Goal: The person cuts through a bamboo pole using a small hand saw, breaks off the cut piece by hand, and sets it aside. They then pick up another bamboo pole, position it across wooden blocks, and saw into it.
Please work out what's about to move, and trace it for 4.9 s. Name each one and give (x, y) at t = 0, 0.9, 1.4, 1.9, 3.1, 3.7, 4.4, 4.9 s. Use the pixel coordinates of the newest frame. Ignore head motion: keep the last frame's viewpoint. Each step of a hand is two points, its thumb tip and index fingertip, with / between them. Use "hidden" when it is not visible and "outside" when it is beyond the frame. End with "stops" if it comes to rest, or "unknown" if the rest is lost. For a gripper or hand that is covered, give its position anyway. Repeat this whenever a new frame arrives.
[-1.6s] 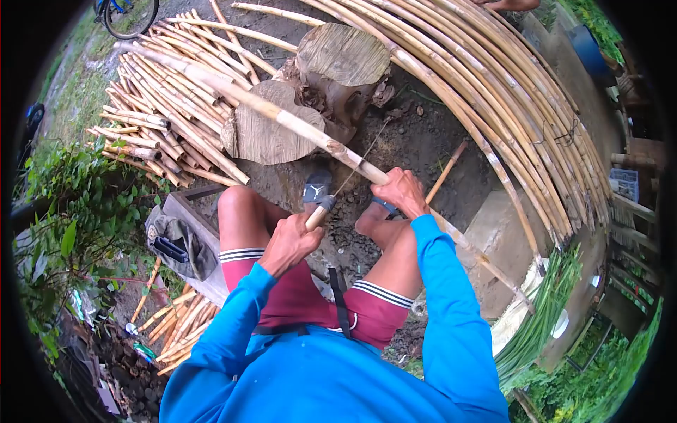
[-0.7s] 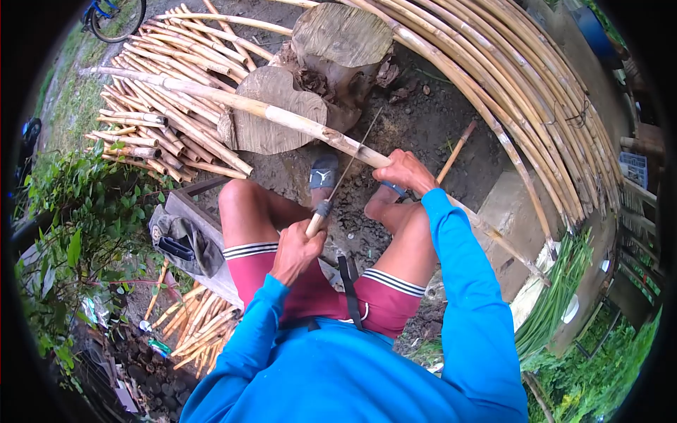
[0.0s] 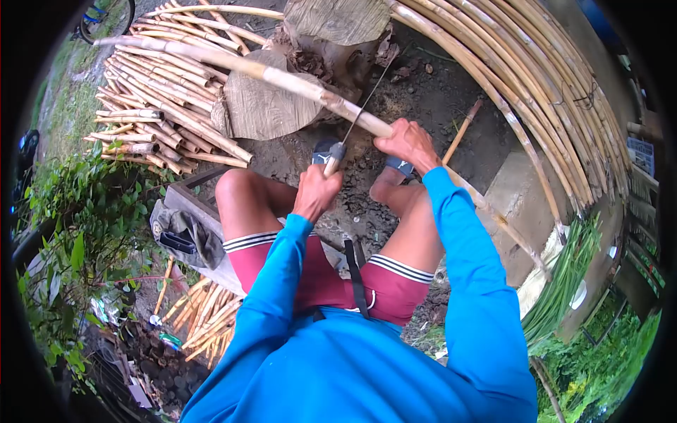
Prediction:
long bamboo pole: (354, 114) (363, 117) (361, 117) (363, 117) (369, 108) (385, 113) (364, 129) (367, 165)
small hand saw with wooden handle: (348, 133) (351, 131) (330, 162) (339, 149) (343, 151) (204, 202) (211, 231) (197, 225)
left hand: (337, 177)/(329, 181) (344, 168)/(331, 177) (323, 210)/(314, 213) (327, 192)/(315, 199) (318, 211)/(318, 205) (211, 240)/(210, 250) (230, 273)/(217, 273) (213, 259)/(206, 266)
right hand: (384, 144)/(393, 140) (386, 144)/(398, 146) (384, 148)/(397, 147) (392, 145)/(403, 142) (400, 139)/(412, 141) (414, 171)/(430, 178) (400, 187)/(414, 189) (399, 216)/(411, 212)

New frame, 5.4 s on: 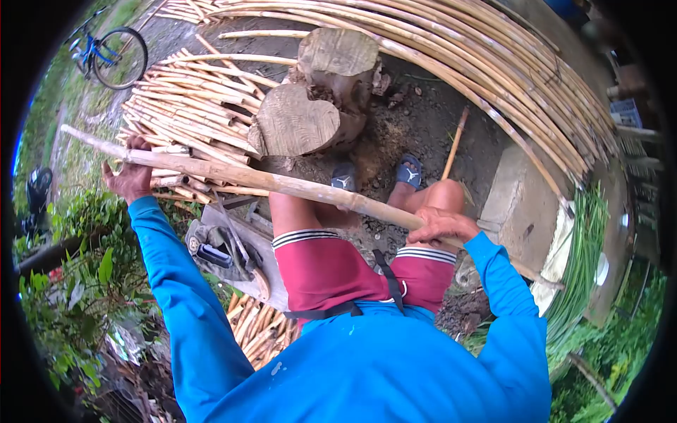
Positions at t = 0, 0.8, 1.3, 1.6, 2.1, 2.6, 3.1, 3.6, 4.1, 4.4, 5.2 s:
long bamboo pole: (376, 209) (381, 212) (386, 219) (396, 219) (410, 221) (394, 205) (356, 155) (386, 190) (422, 225) (394, 164) (363, 134)
small hand saw with wooden handle: (240, 245) (240, 245) (240, 245) (240, 245) (240, 245) (240, 245) (237, 243) (244, 259) (241, 245) (252, 226) (345, 157)
left hand: (109, 164)/(132, 142) (122, 142)/(127, 147) (131, 105)/(135, 108) (111, 72)/(115, 74) (98, 89)/(99, 97) (155, 91)/(182, 101) (254, 267)/(248, 267) (272, 282)/(259, 280) (263, 271)/(260, 264) (272, 245)/(266, 237) (343, 189)/(337, 190)
right hand: (410, 237)/(422, 237) (403, 227)/(410, 222) (400, 251)/(406, 250) (401, 237)/(409, 233) (411, 241)/(414, 236) (406, 228)/(415, 226) (327, 158)/(343, 159) (333, 173)/(341, 169) (361, 193)/(370, 186) (379, 170)/(387, 166) (392, 154)/(401, 151)

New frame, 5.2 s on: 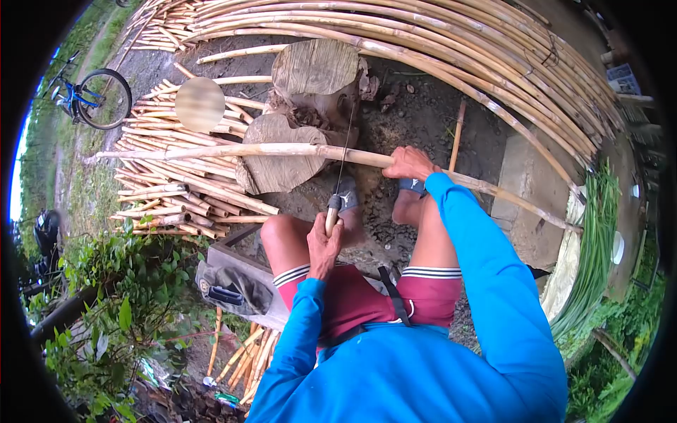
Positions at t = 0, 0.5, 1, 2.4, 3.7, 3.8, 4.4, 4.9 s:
long bamboo pole: (354, 155) (347, 157) (343, 157) (338, 156) (352, 158) (348, 158) (346, 155) (350, 148)
small hand saw with wooden handle: (338, 183) (335, 185) (336, 187) (345, 164) (340, 208) (345, 182) (351, 162) (343, 208)
left hand: (340, 222)/(334, 222) (337, 223)/(328, 225) (338, 222)/(328, 224) (336, 206)/(331, 213) (331, 247)/(330, 247) (337, 221)/(335, 223) (343, 203)/(339, 207) (334, 245)/(329, 252)
right hand: (387, 174)/(397, 167) (372, 171)/(380, 162) (366, 174)/(379, 172) (347, 152)/(363, 160) (371, 171)/(379, 165) (368, 170)/(375, 164) (370, 169)/(376, 162) (375, 163)/(383, 156)

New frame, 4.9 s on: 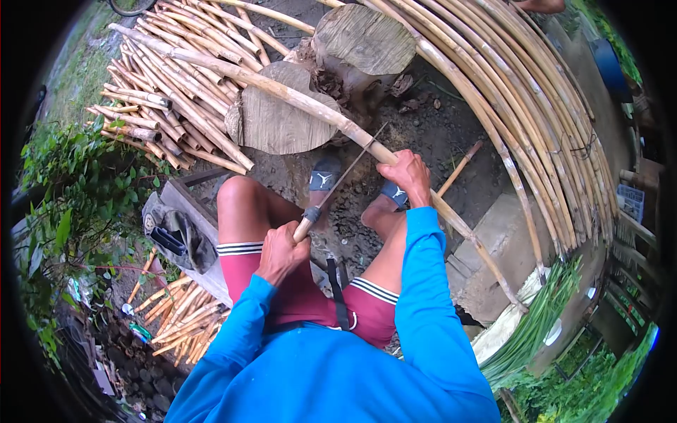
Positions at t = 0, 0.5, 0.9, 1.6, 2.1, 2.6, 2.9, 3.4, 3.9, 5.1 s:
long bamboo pole: (362, 139) (359, 147) (361, 148) (366, 153) (361, 130) (366, 142) (361, 143) (363, 145) (364, 146) (370, 144)
small hand saw with wooden handle: (326, 198) (345, 165) (345, 167) (362, 174) (335, 166) (349, 163) (350, 164) (355, 155) (358, 151) (342, 172)
left hand: (303, 236)/(295, 240) (321, 207)/(313, 207) (326, 208)/(323, 203) (332, 225)/(322, 223) (327, 207)/(318, 218) (338, 205)/(327, 215) (339, 206)/(331, 216) (343, 196)/(334, 206) (347, 189)/(338, 198) (328, 209)/(317, 212)
right hand: (382, 167)/(390, 162) (380, 169)/(387, 165) (380, 173)/(390, 167) (386, 184)/(400, 186) (389, 167)/(406, 165) (388, 168)/(402, 169) (384, 172)/(396, 171) (386, 174)/(396, 172) (386, 175)/(396, 174) (393, 171)/(400, 169)

